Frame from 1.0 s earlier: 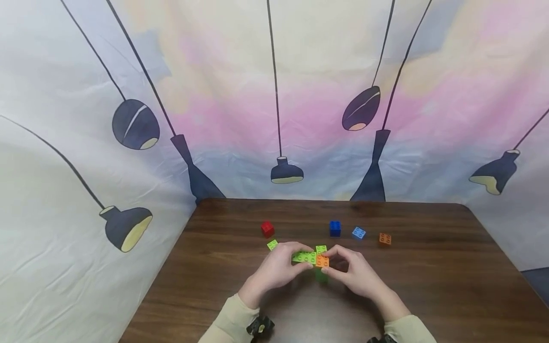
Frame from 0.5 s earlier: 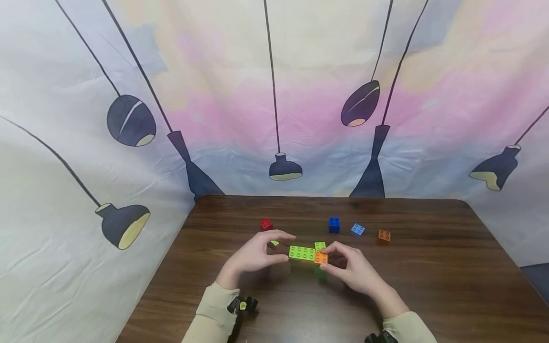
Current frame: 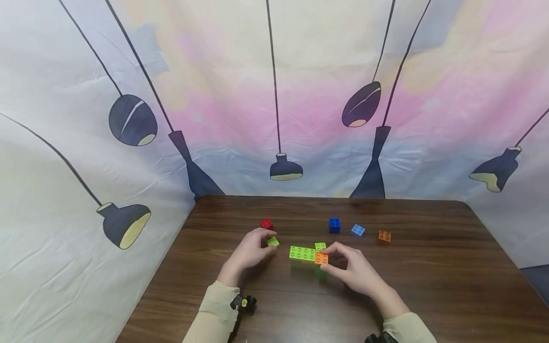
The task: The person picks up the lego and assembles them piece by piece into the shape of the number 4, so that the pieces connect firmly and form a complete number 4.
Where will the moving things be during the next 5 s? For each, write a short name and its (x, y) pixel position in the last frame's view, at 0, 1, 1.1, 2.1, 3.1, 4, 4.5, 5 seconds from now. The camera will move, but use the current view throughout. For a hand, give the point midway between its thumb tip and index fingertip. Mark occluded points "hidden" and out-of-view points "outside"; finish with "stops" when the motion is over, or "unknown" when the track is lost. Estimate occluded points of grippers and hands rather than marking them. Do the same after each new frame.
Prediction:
small lime green lego plate: (273, 242) (273, 243) (273, 243) (273, 243) (290, 253) (295, 260) (296, 261) hidden
left hand: (269, 242) (266, 245) (265, 245) (266, 246) (284, 257) stops

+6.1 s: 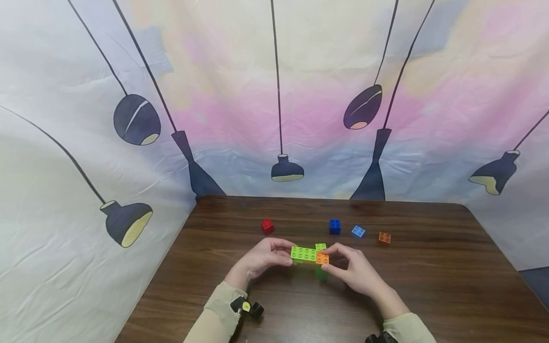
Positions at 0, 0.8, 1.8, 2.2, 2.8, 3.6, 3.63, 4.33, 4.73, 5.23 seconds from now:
left hand: (289, 257) (291, 255) (293, 254) (297, 251) (297, 249) (296, 253) stops

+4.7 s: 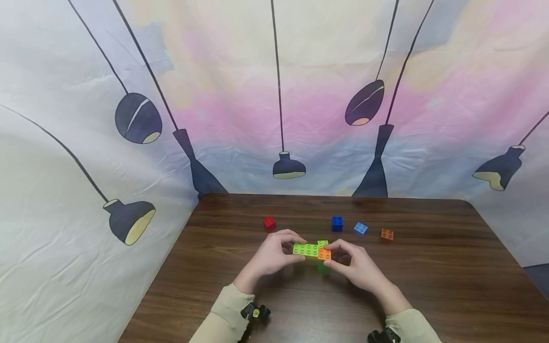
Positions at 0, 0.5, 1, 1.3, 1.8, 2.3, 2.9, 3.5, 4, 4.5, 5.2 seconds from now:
small lime green lego plate: (323, 243) (323, 243) (323, 243) (324, 245) (327, 246) (330, 240) (329, 247) (328, 252) stops

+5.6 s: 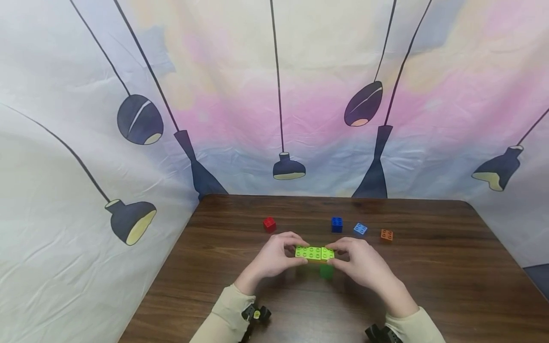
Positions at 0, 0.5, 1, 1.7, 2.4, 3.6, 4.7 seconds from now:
left hand: (303, 256) (302, 256) (303, 256) (303, 256) (302, 257) (303, 257) (258, 223)

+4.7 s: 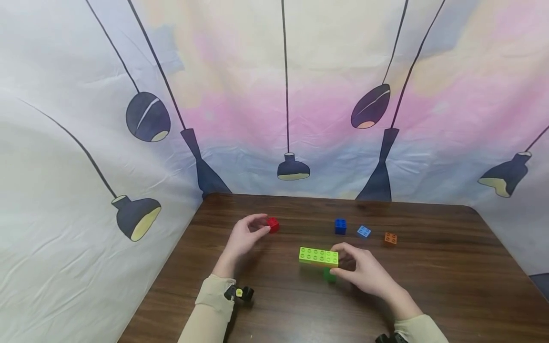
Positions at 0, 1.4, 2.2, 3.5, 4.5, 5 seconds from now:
red lego brick: (273, 225) (273, 224) (284, 223) (305, 247) stops
left hand: (261, 223) (265, 225) (277, 225) (299, 249) (301, 251) (302, 252)

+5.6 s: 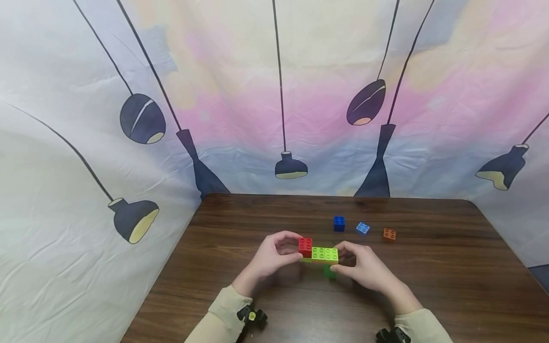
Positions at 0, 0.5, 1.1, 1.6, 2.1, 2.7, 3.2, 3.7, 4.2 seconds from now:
right hand: (324, 262) (324, 263) (330, 262) (336, 259) (345, 254) (343, 244) (338, 220) (333, 222) (331, 225)

